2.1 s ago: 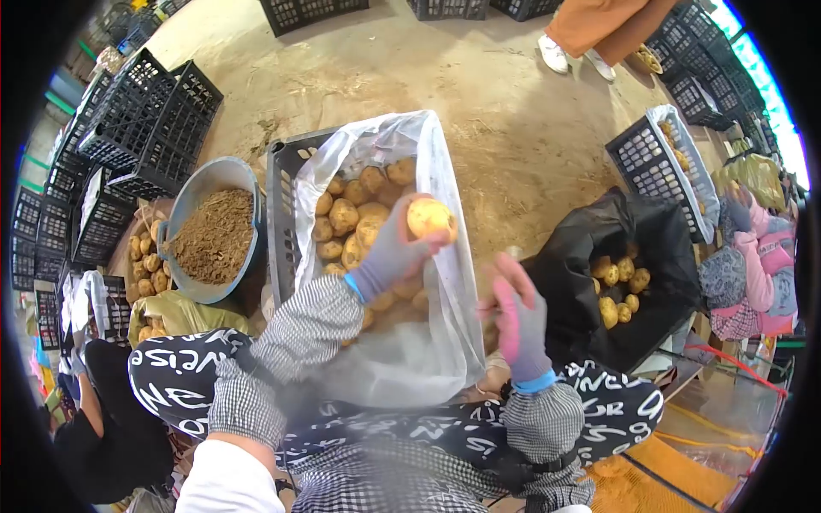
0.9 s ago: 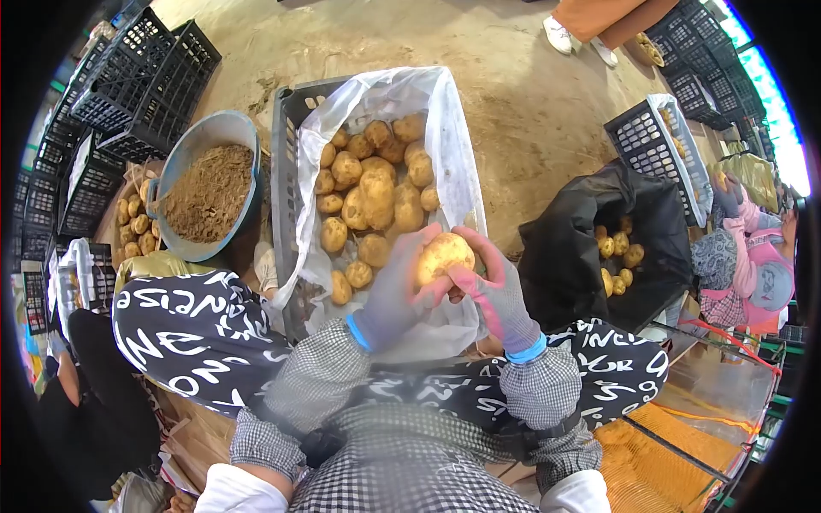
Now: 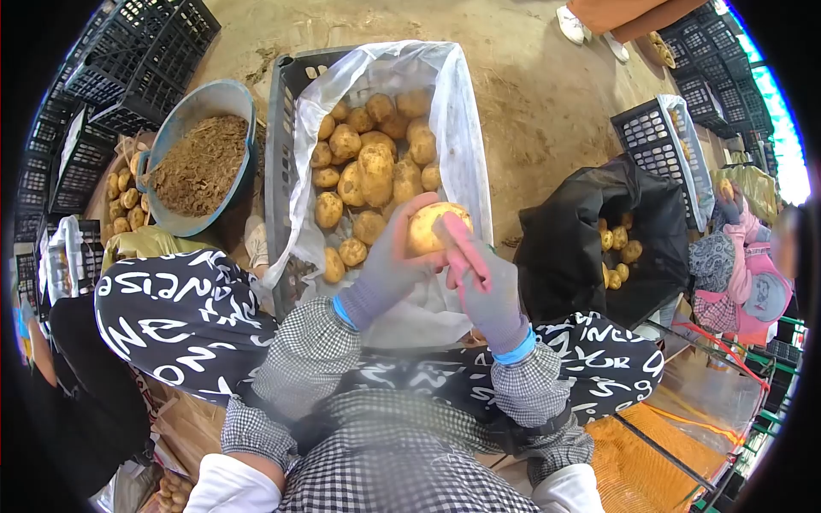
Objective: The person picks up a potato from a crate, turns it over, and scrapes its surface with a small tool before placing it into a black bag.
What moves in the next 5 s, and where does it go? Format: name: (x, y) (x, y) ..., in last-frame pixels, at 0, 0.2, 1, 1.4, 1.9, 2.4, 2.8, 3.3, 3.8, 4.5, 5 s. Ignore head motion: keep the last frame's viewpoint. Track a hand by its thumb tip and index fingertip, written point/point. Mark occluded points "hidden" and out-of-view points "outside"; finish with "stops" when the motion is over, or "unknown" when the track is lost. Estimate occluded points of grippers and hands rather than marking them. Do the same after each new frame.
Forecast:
small oval yellow potato: (437, 228) (437, 229) (440, 237) (439, 235) (767, 349) hidden hidden hidden hidden hidden hidden
large long yellow potato: (376, 173) (376, 173) (376, 173) (376, 173) (376, 173) (376, 173) (376, 161) (408, 185) (439, 244) (432, 238) (435, 228)
small scraping knife with green cord: (454, 246) (449, 247) (506, 204) (510, 206) (742, 338) (672, 268) (591, 211) (526, 214) (492, 226) (498, 216) (503, 209)
left hand: (449, 259)/(431, 198) (449, 261)/(431, 201) (436, 277)/(433, 205) (429, 272)/(427, 205) (394, 204)/(406, 173) (373, 224)/(375, 220) (386, 167)/(367, 156) (396, 151)/(401, 162) (422, 230)/(398, 203) (427, 243)/(409, 196) (410, 225)/(404, 187)
right hand: (456, 255)/(453, 218) (453, 255)/(445, 222) (501, 230)/(495, 200) (472, 251)/(481, 210) (761, 357)/(761, 343) (691, 254)/(694, 225) (576, 238)/(571, 210) (500, 249)/(507, 216) (473, 255)/(474, 221) (466, 250)/(455, 226) (447, 270)/(478, 210)

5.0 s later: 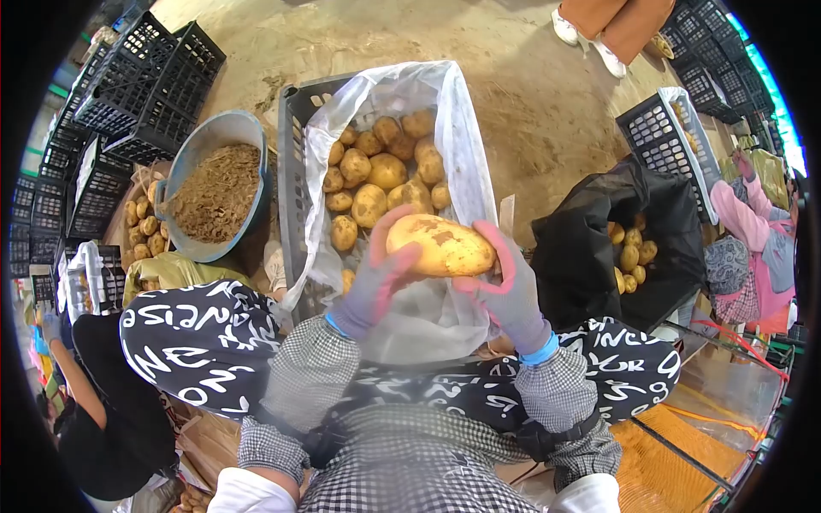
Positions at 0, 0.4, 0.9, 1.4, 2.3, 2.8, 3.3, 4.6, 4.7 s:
large long yellow potato: (440, 246) (447, 247) (439, 251) (443, 249) (435, 269) (450, 264) (766, 308) hidden hidden
oblong dirt-speckled potato: (410, 199) (410, 199) (410, 199) (410, 199) (410, 199) (410, 199) (410, 199) (435, 221) (452, 240)
small scraping knife with green cord: (504, 223) (510, 224) (500, 223) (509, 211) (477, 210) (492, 218) (729, 295) (525, 228) (494, 233)
left hand: (414, 246)/(408, 209) (436, 283)/(419, 206) (416, 246)/(417, 214) (426, 249)/(426, 224) (403, 240)/(457, 266) (403, 243)/(442, 260) (395, 222)/(440, 235) (456, 238)/(427, 188) (470, 257)/(436, 201)
right hand: (453, 286)/(481, 226) (463, 286)/(487, 228) (464, 280)/(474, 233) (500, 248)/(497, 216) (453, 310)/(455, 217) (456, 293)/(461, 225) (745, 306)/(759, 292) (484, 277)/(509, 226) (449, 292)/(488, 226)

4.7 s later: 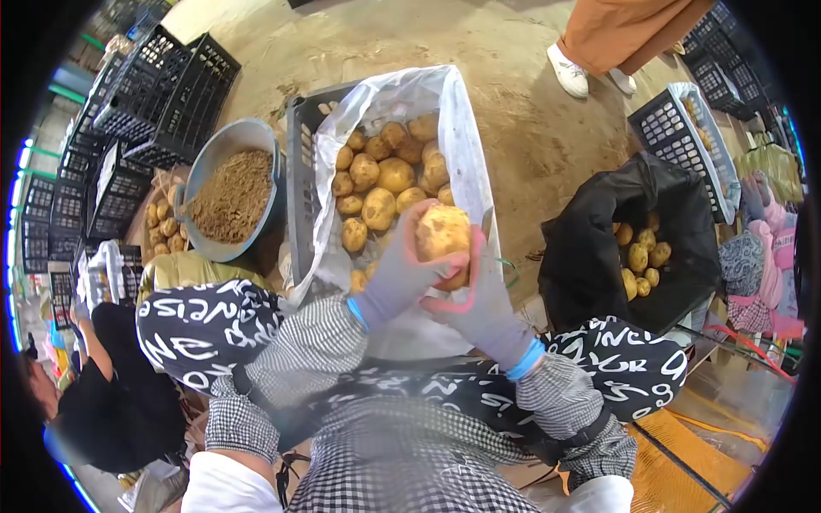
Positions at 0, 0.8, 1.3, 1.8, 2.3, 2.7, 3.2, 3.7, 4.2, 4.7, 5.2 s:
oblong dirt-speckled potato: (444, 239) (445, 268) (431, 272) (443, 262) (435, 263) (439, 262) (444, 261) (447, 261) (437, 259) (433, 250) (435, 250)
small scraping knife with green cord: (486, 231) hidden hidden hidden (439, 311) (445, 309) (471, 230) (482, 239) (481, 227) (462, 262) (447, 270)
left hand: (459, 255)/(429, 201) (429, 243)/(427, 212) (408, 227)/(422, 230) (435, 272)/(434, 215) (422, 269)/(421, 224) (396, 246)/(408, 229) (398, 236)/(413, 225) (429, 256)/(430, 221) (410, 239)/(432, 233) (410, 240)/(426, 229) (407, 239)/(436, 235)
right hand: (442, 289)/(479, 224) (476, 278)/(434, 266) (470, 254)/(425, 262) (485, 260)/(443, 257) (461, 279)/(429, 255) (459, 282)/(438, 250) (448, 299)/(470, 237) (456, 293)/(471, 241) (465, 280)/(474, 232) (458, 273)/(455, 240) (446, 283)/(434, 252)

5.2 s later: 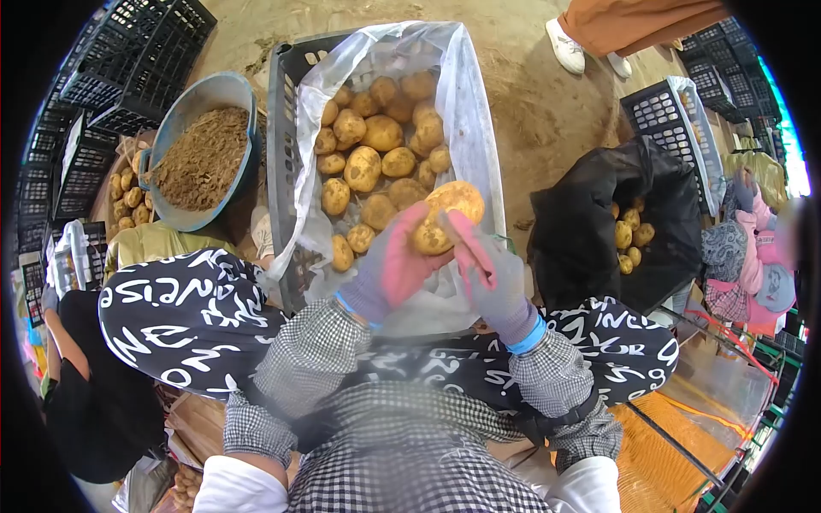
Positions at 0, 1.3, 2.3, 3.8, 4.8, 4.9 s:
oblong dirt-speckled potato: (445, 218) (464, 218) (472, 221) (500, 240) hidden hidden
small scraping knife with green cord: (462, 241) (542, 192) hidden (523, 201) stops
left hand: (415, 204)/(444, 200) (452, 241)/(449, 197) (459, 246)/(450, 190) (450, 241)/(459, 191) (134, 302)/(125, 298) (138, 305)/(133, 300)
right hand: (458, 256)/(448, 221) (523, 218)/(515, 195) (485, 247)/(488, 203) (557, 238)/(516, 213) (512, 234)/(501, 206) (512, 236)/(501, 208)

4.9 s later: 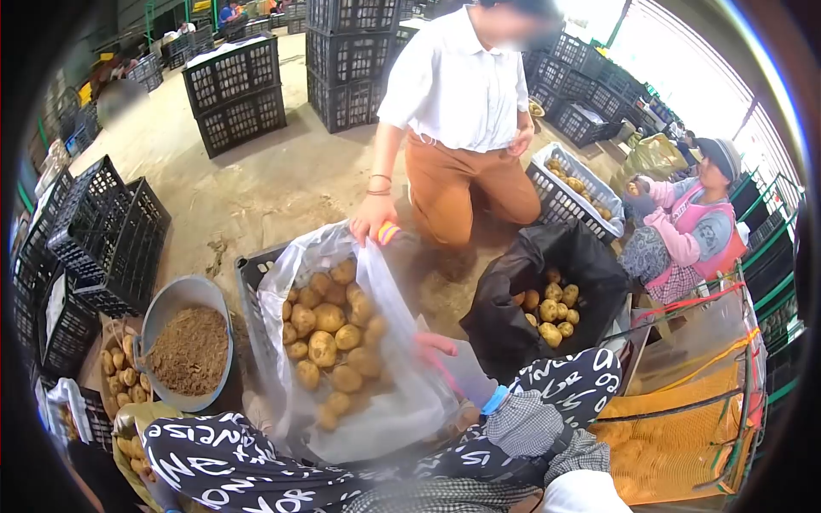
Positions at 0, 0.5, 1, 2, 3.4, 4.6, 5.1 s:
large round yellow potato: (328, 318) (328, 318) (335, 315) (409, 338) (389, 377) stops
small scraping knife with green cord: (425, 331) (439, 333) (467, 314) hidden (410, 349) (409, 349) (407, 356)
left hand: (154, 467)/(148, 462) (230, 298)/(226, 277) (337, 324)/(337, 304) (410, 360)/(392, 312) (379, 373)/(381, 362) (392, 377)/(380, 358) (379, 374)/(385, 363)
right hand: (427, 354)/(414, 340) (448, 344)/(440, 325) (460, 339)/(452, 323) (429, 343)/(405, 341) (404, 400)/(401, 352) (402, 401)/(402, 357) (400, 401)/(398, 362)

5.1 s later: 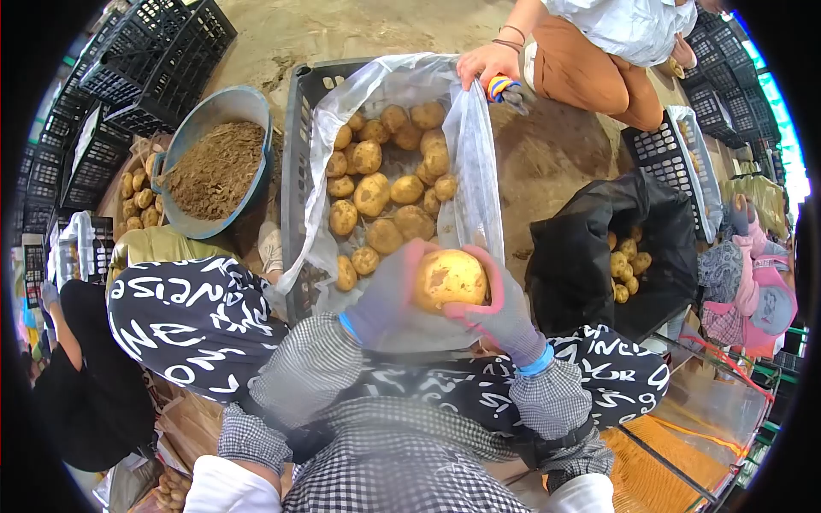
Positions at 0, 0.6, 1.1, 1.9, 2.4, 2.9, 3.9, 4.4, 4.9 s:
large round yellow potato: (450, 281) (443, 263) (441, 265) (438, 270) (438, 274) (437, 271) (437, 267) (433, 252) (463, 258)
small scraping knife with green cord: (479, 251) (471, 261) (464, 262) (464, 271) (447, 288) (434, 305) (458, 281) (490, 245) (502, 228)
left hand: (436, 262)/(446, 247) (430, 250)/(443, 232) (429, 255)/(435, 238) (427, 256)/(439, 246) (428, 265)/(447, 257) (412, 258)/(448, 259) (422, 252)/(443, 247) (415, 243)/(433, 231) (456, 303)/(442, 222)
right hand: (447, 310)/(463, 252) (476, 276)/(474, 239) (465, 277)/(461, 242) (467, 279)/(460, 248) (453, 292)/(446, 263) (442, 308)/(428, 282) (455, 291)/(444, 263) (478, 271)/(476, 244) (478, 277)/(483, 231)

